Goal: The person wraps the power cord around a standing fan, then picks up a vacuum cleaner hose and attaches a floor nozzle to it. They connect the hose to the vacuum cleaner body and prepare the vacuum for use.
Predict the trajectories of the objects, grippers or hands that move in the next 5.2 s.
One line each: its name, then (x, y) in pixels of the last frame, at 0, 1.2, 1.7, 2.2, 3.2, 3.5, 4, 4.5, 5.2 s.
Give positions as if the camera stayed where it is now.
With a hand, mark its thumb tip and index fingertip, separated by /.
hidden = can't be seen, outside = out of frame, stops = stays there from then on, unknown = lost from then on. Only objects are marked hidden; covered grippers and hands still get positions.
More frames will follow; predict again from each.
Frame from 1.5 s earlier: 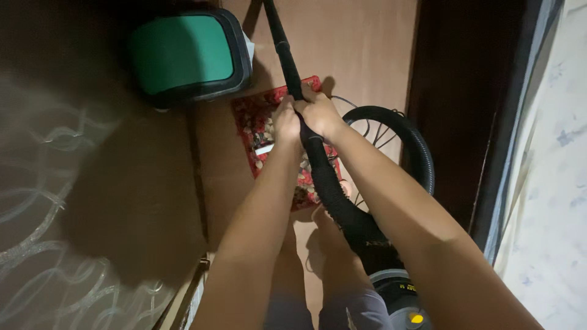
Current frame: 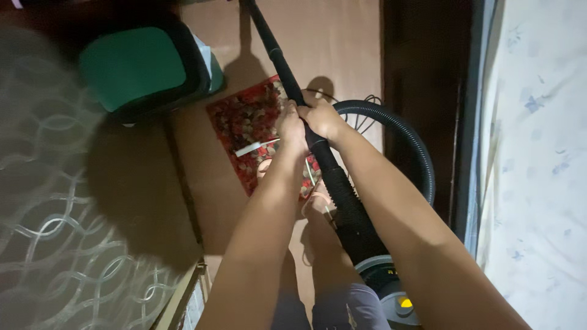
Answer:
black ribbed vacuum hose: (399, 126) (376, 136) (365, 116) (377, 118) (468, 175) (448, 170) (410, 135) (336, 136) (316, 124)
black vacuum extension tube: (286, 78) (272, 86) (224, 86) (251, 78) (399, 84) (389, 91) (300, 100) (234, 106) (220, 95)
black vacuum floor nozzle: (250, 7) (241, 13) (190, 39) (214, 20) (349, 32) (390, 35) (269, 42) hidden hidden
left hand: (290, 102)/(298, 100) (274, 111)/(281, 115) (234, 110)/(244, 108) (258, 102)/(266, 102) (390, 111)/(389, 108) (378, 118)/(379, 115) (305, 123)/(309, 116) (216, 111)/(222, 109) (204, 90)/(211, 93)
right hand: (297, 108)/(293, 96) (276, 119)/(274, 108) (236, 117)/(239, 107) (262, 109)/(260, 95) (406, 124)/(415, 107) (394, 128)/(394, 116) (313, 132)/(308, 117) (239, 133)/(239, 122) (216, 107)/(216, 82)

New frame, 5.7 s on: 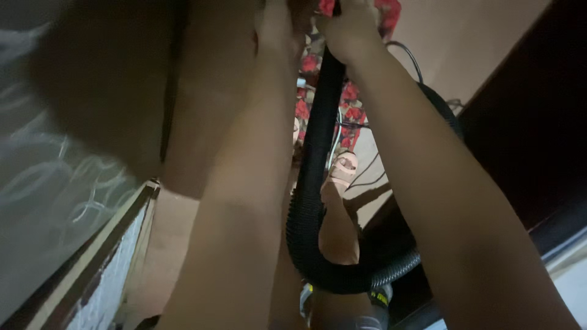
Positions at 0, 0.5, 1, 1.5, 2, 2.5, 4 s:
green trash bin with black rim: hidden (238, 100) (168, 204) (171, 206) (182, 212) stops
black ribbed vacuum hose: (330, 275) outside outside outside outside (507, 202) outside
black vacuum extension tube: (338, 9) (296, 105) (289, 99) (237, 143) (260, 124) (321, 133) (465, 67)
black vacuum floor nozzle: hidden hidden hidden hidden (218, 78) (256, 52) outside
left hand: outside (254, 99)/(240, 80) (230, 194)/(213, 181) (236, 198)/(237, 182) (271, 172)/(279, 160) (354, 160)/(351, 157) (451, 106)/(438, 88)
right hand: (320, 23)/(331, 2) (293, 119)/(299, 63) (294, 159)/(304, 125) (258, 190)/(262, 151) (284, 171)/(285, 139) (358, 197)/(349, 191) (462, 185)/(475, 132)

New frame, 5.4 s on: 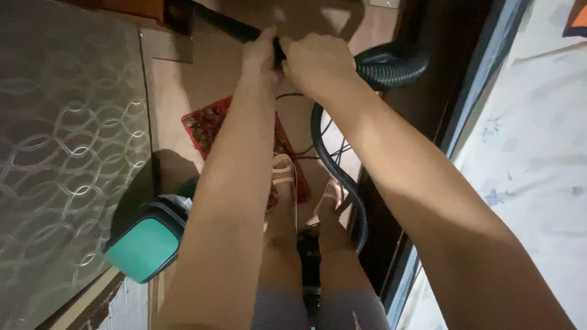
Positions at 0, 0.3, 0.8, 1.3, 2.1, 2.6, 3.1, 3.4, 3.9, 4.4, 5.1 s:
black ribbed vacuum hose: (394, 72) (410, 66) (383, 84) (417, 103) (363, 130) (346, 152) (320, 256) (292, 256) (252, 278) (262, 272) (302, 301)
black vacuum extension tube: (240, 30) (247, 30) (229, 33) (253, 44) (238, 79) (231, 95) (224, 133) (211, 130) (185, 129) (196, 125) (227, 155)
black vacuum floor nozzle: (182, 13) hidden hidden hidden (209, 49) (199, 55) (182, 80) (182, 92) hidden hidden (191, 106)
left hand: (270, 26)/(278, 36) (280, 22)/(283, 35) (255, 31)/(261, 32) (290, 45)/(281, 47) (269, 90)/(264, 96) (264, 118)/(260, 114) (243, 161)/(242, 151) (222, 164)/(231, 157) (196, 168)/(198, 159) (198, 167)/(195, 149) (237, 202)/(234, 184)
right hand: (290, 62)/(289, 42) (296, 65)/(298, 41) (270, 72)/(279, 51) (299, 85)/(307, 67) (255, 140)/(272, 105) (248, 149)/(257, 129) (249, 150)/(252, 158) (229, 150)/(223, 152) (196, 147)/(197, 141) (210, 138)/(213, 130) (242, 173)/(243, 166)

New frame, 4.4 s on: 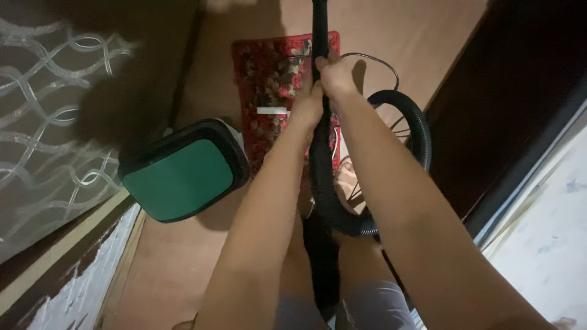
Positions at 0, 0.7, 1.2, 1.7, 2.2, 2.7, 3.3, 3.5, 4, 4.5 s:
black ribbed vacuum hose: (349, 223) (397, 257) (390, 244) (391, 254) (521, 194) outside outside outside outside outside
black vacuum extension tube: (320, 35) (355, 79) (350, 63) (345, 75) (405, 111) (440, 105) hidden hidden hidden hidden
black vacuum floor nozzle: hidden (353, 2) (350, 8) (340, 10) (371, 2) outside hidden hidden hidden hidden
left hand: (321, 82)/(311, 63) (364, 134)/(349, 117) (357, 117)/(343, 102) (352, 133)/(338, 118) (404, 150)/(397, 146) (452, 103)/(442, 100) outside outside unknown
right hand: (318, 60)/(317, 54) (354, 108)/(349, 103) (348, 93)/(347, 88) (345, 107)/(342, 101) (420, 145)/(417, 130) (531, 214)/(511, 165) outside outside outside outside

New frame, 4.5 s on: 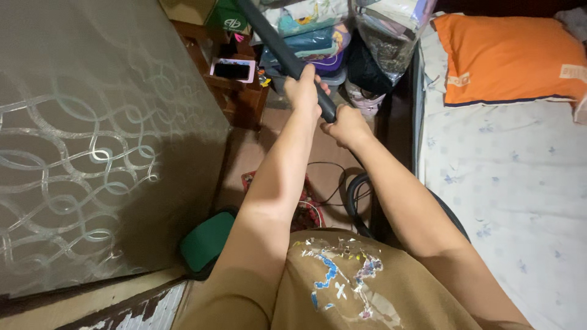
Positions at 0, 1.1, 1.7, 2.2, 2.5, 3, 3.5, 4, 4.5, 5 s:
black ribbed vacuum hose: (355, 188) (350, 173) (345, 174) (342, 186) (341, 191) (343, 198) (357, 220) (348, 208) (339, 189) (338, 184)
black vacuum extension tube: (280, 50) (316, 88) (332, 110) (326, 123) (328, 135) (328, 137) (324, 141) (318, 135) (314, 135) (306, 122)
black vacuum floor nozzle: hidden outside outside outside (267, 2) (259, 2) outside (230, 14) (244, 13) outside
left hand: (311, 64)/(309, 70) (339, 120)/(333, 107) (266, 16)/(271, 11) (281, 14)/(294, 16) (293, 26)/(299, 23) (292, 18)/(292, 24) outside/(262, 6) (251, 17)/(265, 20) (269, 28)/(279, 24) (309, 96)/(311, 92)
right hand: (325, 128)/(338, 125) (287, 50)/(307, 29) (303, 83)/(313, 65) (303, 93)/(312, 77) (303, 102)/(307, 81) (299, 98)/(303, 77) (304, 93)/(318, 81) (295, 89)/(311, 75) (293, 87)/(307, 73) (291, 76)/(311, 62)

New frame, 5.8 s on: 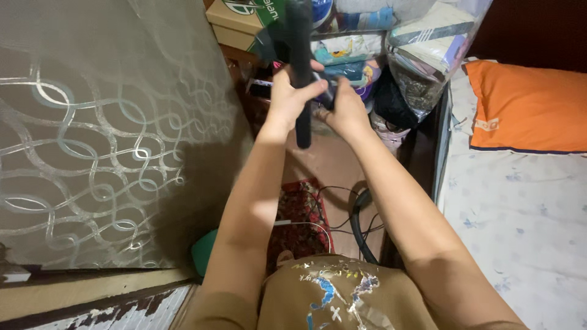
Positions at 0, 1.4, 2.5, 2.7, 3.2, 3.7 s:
black ribbed vacuum hose: (356, 215) (362, 214) (335, 169) (330, 161) (323, 154) (322, 155)
black vacuum extension tube: (301, 69) (284, 78) (265, 31) (264, 32) (275, 24) (275, 24)
black vacuum floor nozzle: (275, 44) (313, 39) (273, 68) (268, 65) (243, 61) (241, 57)
left hand: (325, 87)/(319, 70) (292, 57)/(291, 65) (262, 24)/(254, 12) (259, 19)/(257, 7) (278, 15)/(266, 1) (277, 26)/(263, 10)
right hand: (319, 115)/(339, 77) (337, 126)/(361, 118) (296, 108)/(315, 100) (292, 103)/(309, 94) (292, 108)/(304, 97) (289, 104)/(304, 94)

